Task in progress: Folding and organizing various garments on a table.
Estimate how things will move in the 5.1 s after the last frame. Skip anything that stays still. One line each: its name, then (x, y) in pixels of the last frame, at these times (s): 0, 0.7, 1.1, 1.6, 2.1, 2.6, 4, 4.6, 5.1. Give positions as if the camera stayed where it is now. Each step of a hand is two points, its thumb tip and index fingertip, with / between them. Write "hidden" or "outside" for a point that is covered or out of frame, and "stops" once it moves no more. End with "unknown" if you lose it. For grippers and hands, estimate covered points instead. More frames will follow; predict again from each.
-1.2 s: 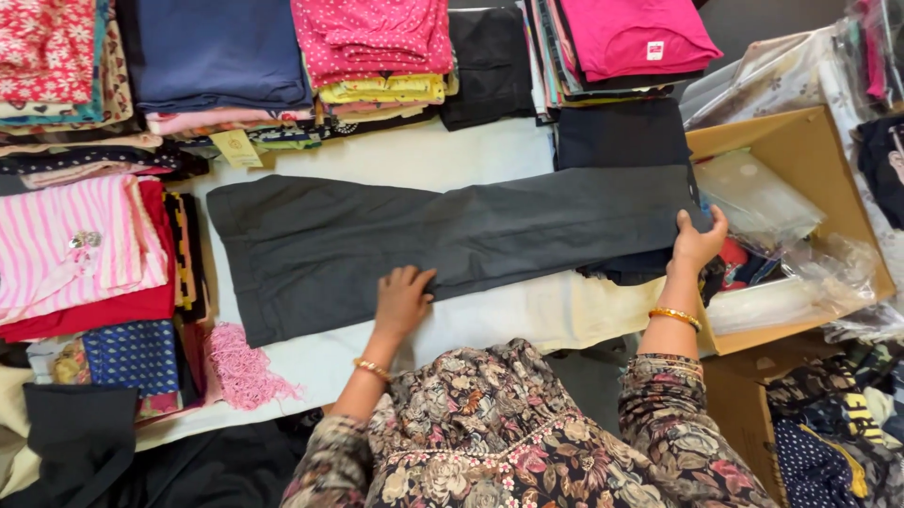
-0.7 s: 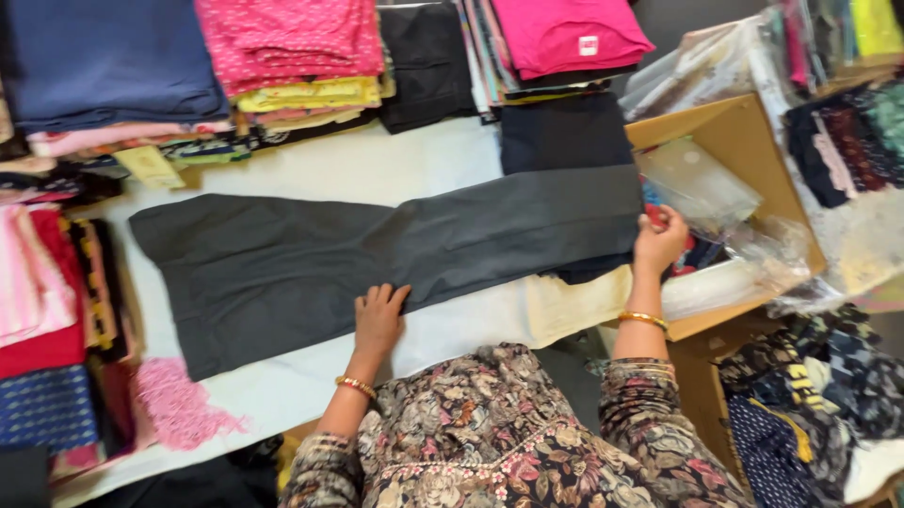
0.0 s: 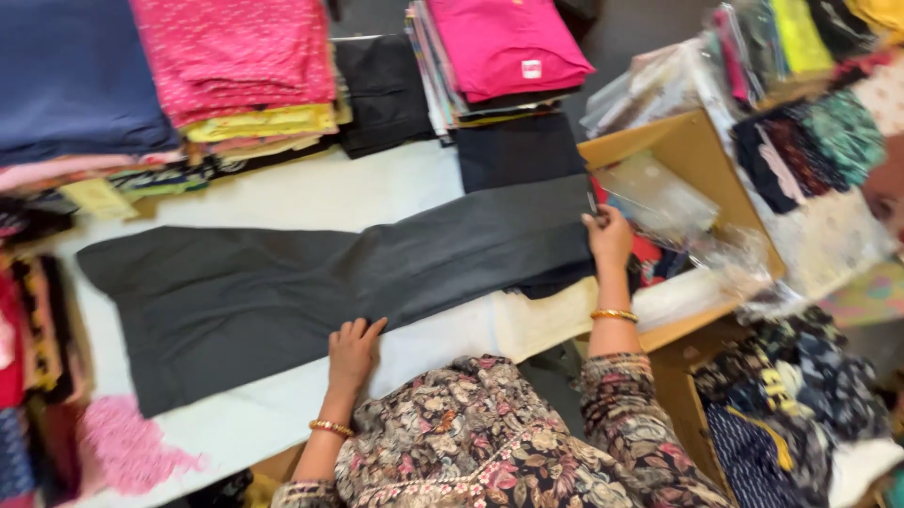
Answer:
dark gray trousers: (339, 285) (390, 283) (388, 283) (379, 279) (371, 275) (272, 301) (305, 287) (317, 288) (321, 280)
left hand: (369, 341)/(382, 316) (299, 347)/(302, 336) (274, 252)/(277, 245) (316, 242)/(308, 218) (277, 247)/(252, 225) (225, 309)/(239, 300) (231, 365)/(176, 353) (320, 320)/(310, 287) (303, 274)/(294, 240)
right hand: (585, 216)/(598, 207) (613, 214)/(629, 201) (631, 226)/(647, 219) (639, 245)/(657, 239) (587, 237)/(601, 234) (313, 362)/(300, 346) (413, 269)/(419, 253) (334, 318)/(322, 284) (316, 287)/(305, 251)

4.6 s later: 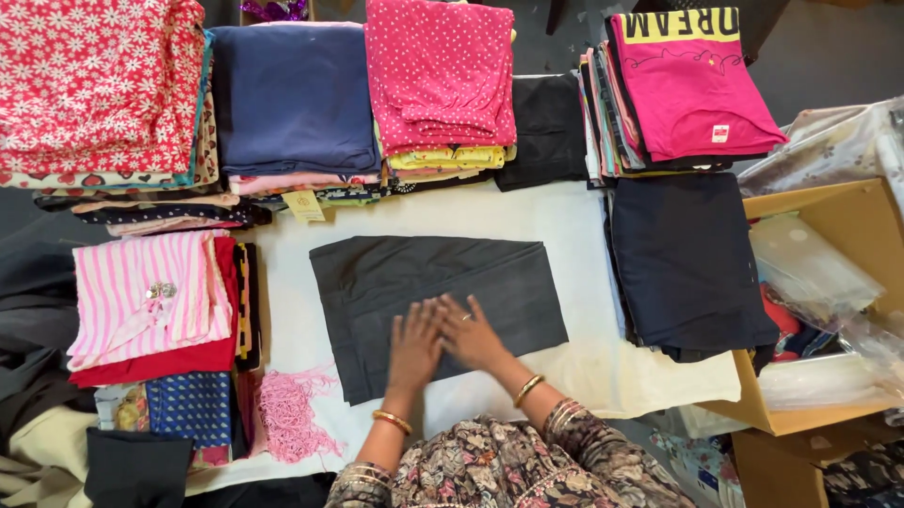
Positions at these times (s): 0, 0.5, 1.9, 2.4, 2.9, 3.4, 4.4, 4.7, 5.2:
dark gray trousers: (435, 305) (440, 298) (425, 305) (441, 309) (437, 312) (436, 313) (376, 322) (376, 322) (371, 314)
left hand: (437, 337)/(433, 305) (425, 289)/(423, 257) (383, 332)/(368, 311) (386, 342)/(354, 339) (360, 351)/(338, 338) (411, 354)/(394, 323) (357, 338)/(365, 325) (363, 342)/(344, 324) (347, 350)/(317, 318)
right hand: (447, 337)/(441, 302) (434, 303)/(430, 268) (520, 306)/(536, 275) (508, 348)/(512, 317) (493, 354)/(496, 323) (502, 338)/(508, 302) (390, 413)/(373, 369) (430, 385)/(418, 353) (421, 401)/(407, 362)

